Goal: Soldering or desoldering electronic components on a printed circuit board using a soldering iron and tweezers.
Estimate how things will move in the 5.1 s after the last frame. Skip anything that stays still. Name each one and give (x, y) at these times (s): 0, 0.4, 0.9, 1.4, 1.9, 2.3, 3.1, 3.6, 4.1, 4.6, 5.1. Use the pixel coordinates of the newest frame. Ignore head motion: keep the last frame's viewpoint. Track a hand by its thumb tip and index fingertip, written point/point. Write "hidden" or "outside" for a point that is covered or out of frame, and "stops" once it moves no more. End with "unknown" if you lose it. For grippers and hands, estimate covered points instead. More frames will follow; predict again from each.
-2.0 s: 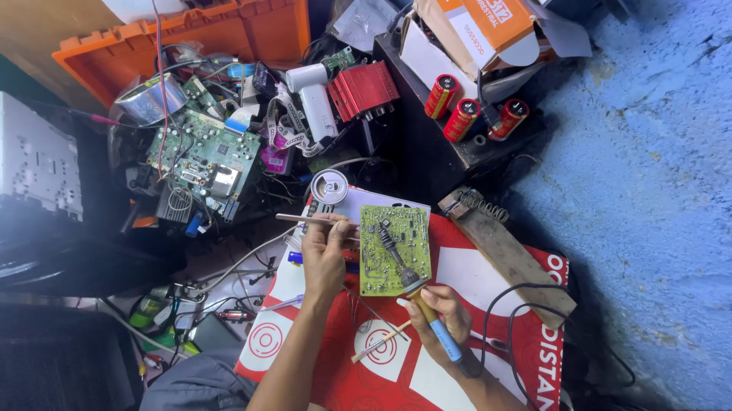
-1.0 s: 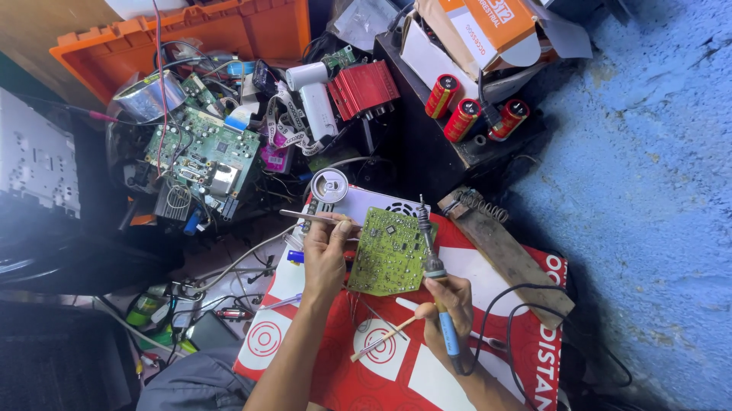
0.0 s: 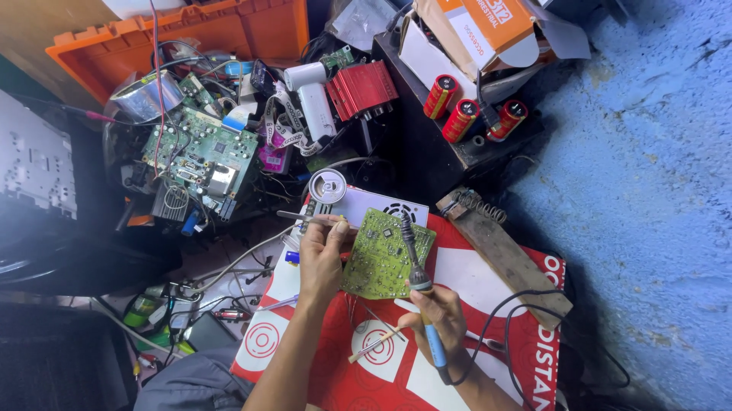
right hand: (401, 319)/(416, 294) (401, 323)/(412, 297) (429, 320)/(442, 299) (435, 305)/(445, 299) (425, 308)/(436, 304) (414, 314)/(426, 312) (412, 318)/(427, 318) (415, 316)/(428, 313) (412, 316)/(428, 315) (418, 315)/(429, 310) (427, 309)/(437, 308)

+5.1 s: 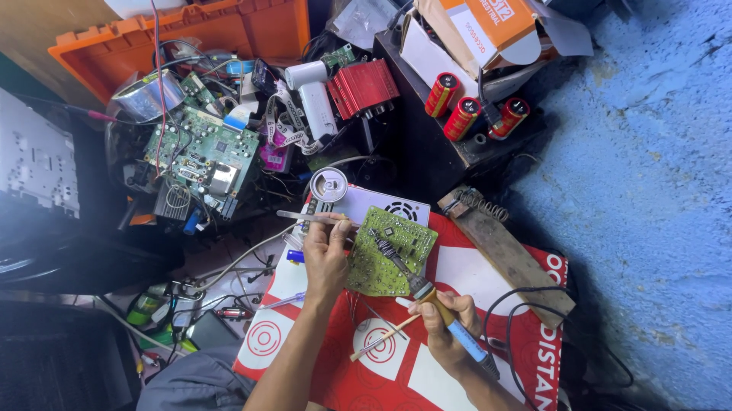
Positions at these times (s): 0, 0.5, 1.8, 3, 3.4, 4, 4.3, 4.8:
blue-handled soldering iron: (430, 298) (427, 300) (426, 300) (427, 302) (424, 302) (415, 306) stops
right hand: (429, 307)/(439, 307) (425, 311)/(436, 313) (421, 310)/(432, 306) (424, 313)/(425, 306) (421, 315)/(434, 312) (408, 320)/(416, 318) (409, 319)/(418, 319) (409, 319)/(422, 319)

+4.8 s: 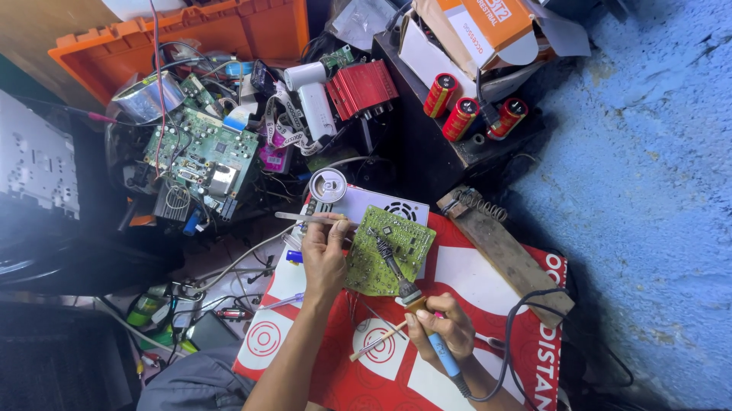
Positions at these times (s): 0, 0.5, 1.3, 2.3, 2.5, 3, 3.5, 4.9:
green and tan printed circuit board: (388, 252) (388, 252) (389, 255) (388, 267) (389, 268) (389, 272) (385, 268) (395, 272)
blue-handled soldering iron: (415, 305) (415, 306) (419, 306) (450, 284) (456, 271) (458, 266) (445, 267) (451, 253)
metal tweezers: (315, 219) (316, 220) (319, 223) (319, 222) (321, 222) (321, 224) (312, 226) (328, 231)
right hand: (409, 318)/(422, 319) (409, 318)/(422, 321) (415, 319)/(424, 314) (444, 307)/(449, 289) (436, 293)/(448, 279) (440, 289)/(449, 270) (428, 279)/(436, 270) (435, 261)/(440, 258)

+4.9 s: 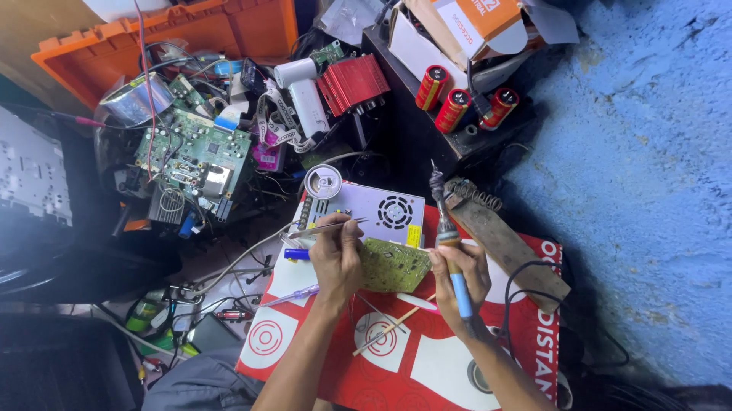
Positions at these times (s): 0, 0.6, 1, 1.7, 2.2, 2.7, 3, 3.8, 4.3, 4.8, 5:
green and tan printed circuit board: (393, 266) (391, 253) (387, 255) (388, 254) (388, 255) (387, 257) (384, 258) (387, 261) (386, 261) (379, 260) (381, 234)
blue-handled soldering iron: (448, 245) (444, 221) (433, 226) (428, 242) (432, 251) (432, 254) (431, 253) (431, 251) (429, 252) (447, 254) (451, 241)
metal tweezers: (325, 228) (328, 227) (325, 224) (321, 226) (319, 228) (315, 226) (336, 236) (345, 244) (355, 242) (326, 250) (331, 228)
left hand: (348, 221)/(349, 220) (356, 219)/(354, 219) (350, 216)/(350, 217) (351, 216)/(349, 219) (352, 216)/(349, 218) (350, 217)/(347, 218) (358, 220)/(356, 220) (355, 220)/(354, 217) (362, 226)/(361, 218) (350, 220)/(341, 216) (350, 194)/(340, 193)
right hand: (432, 254)/(437, 250) (428, 228)/(435, 225) (420, 236)/(423, 229) (418, 261)/(421, 246) (418, 271)/(417, 257) (405, 283)/(421, 260) (401, 284)/(420, 256) (418, 274)/(419, 256) (416, 275)/(415, 259) (426, 284)/(431, 265) (437, 265)/(436, 251)

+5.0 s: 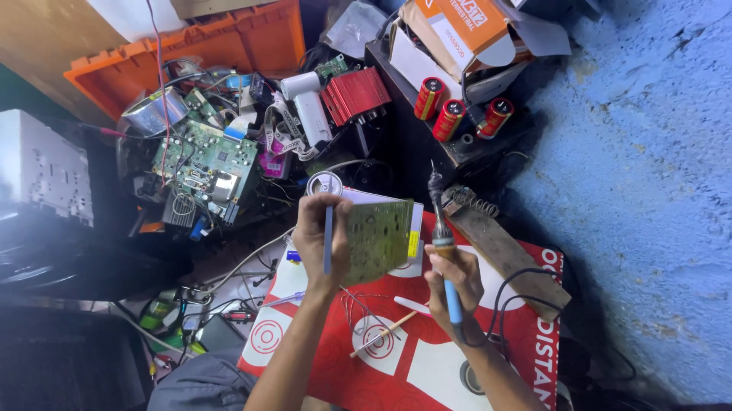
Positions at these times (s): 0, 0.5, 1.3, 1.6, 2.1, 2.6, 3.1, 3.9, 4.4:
green and tan printed circuit board: (376, 241) (375, 215) (383, 227) (384, 228) (396, 234) (399, 233) (389, 231) (399, 232) (403, 236)
blue-handled soldering iron: (444, 249) (434, 212) (434, 212) (431, 214) (449, 210) (451, 208) (437, 211) (447, 209) (460, 202)
metal tweezers: (328, 235) (336, 239) (339, 245) (345, 255) (345, 255) (345, 255) (345, 255) (398, 280) (399, 287)
left hand: (347, 203)/(338, 202) (343, 211)/(337, 212) (350, 219)/(344, 222) (354, 229)/(354, 236) (402, 264)/(405, 274) (394, 268)/(397, 276) (353, 225)/(347, 228) (416, 276)/(414, 276) (424, 272)/(412, 281)
right hand: (429, 272)/(429, 259) (422, 234)/(421, 219) (422, 233)/(423, 219) (422, 234)/(420, 222) (436, 227)/(443, 219) (429, 227)/(443, 217) (410, 234)/(426, 219) (438, 234)/(437, 218) (426, 236)/(451, 216)

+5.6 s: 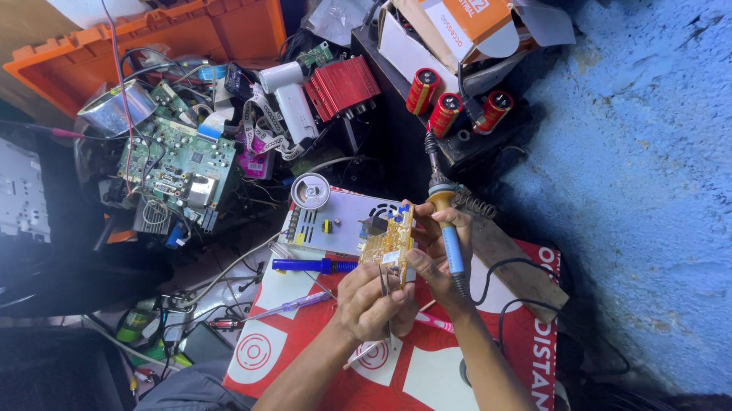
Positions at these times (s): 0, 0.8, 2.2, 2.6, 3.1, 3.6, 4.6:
green and tan printed circuit board: (391, 241) (390, 252) (390, 256) stops
metal tweezers: (385, 297) (392, 305) (369, 280) (339, 257) (342, 247) (312, 233) (339, 358)
left hand: (406, 287)/(400, 294) (416, 300)/(406, 307) (417, 324)/(383, 275) (366, 253)/(350, 230) (367, 234)/(353, 216) (335, 225)/(347, 218) (363, 325)/(361, 320)
right hand: (409, 254)/(436, 222) (406, 264)/(434, 228) (402, 258)/(430, 222) (401, 259)/(429, 223) (396, 261)/(431, 224) (401, 259)/(432, 221) (408, 258)/(433, 223)

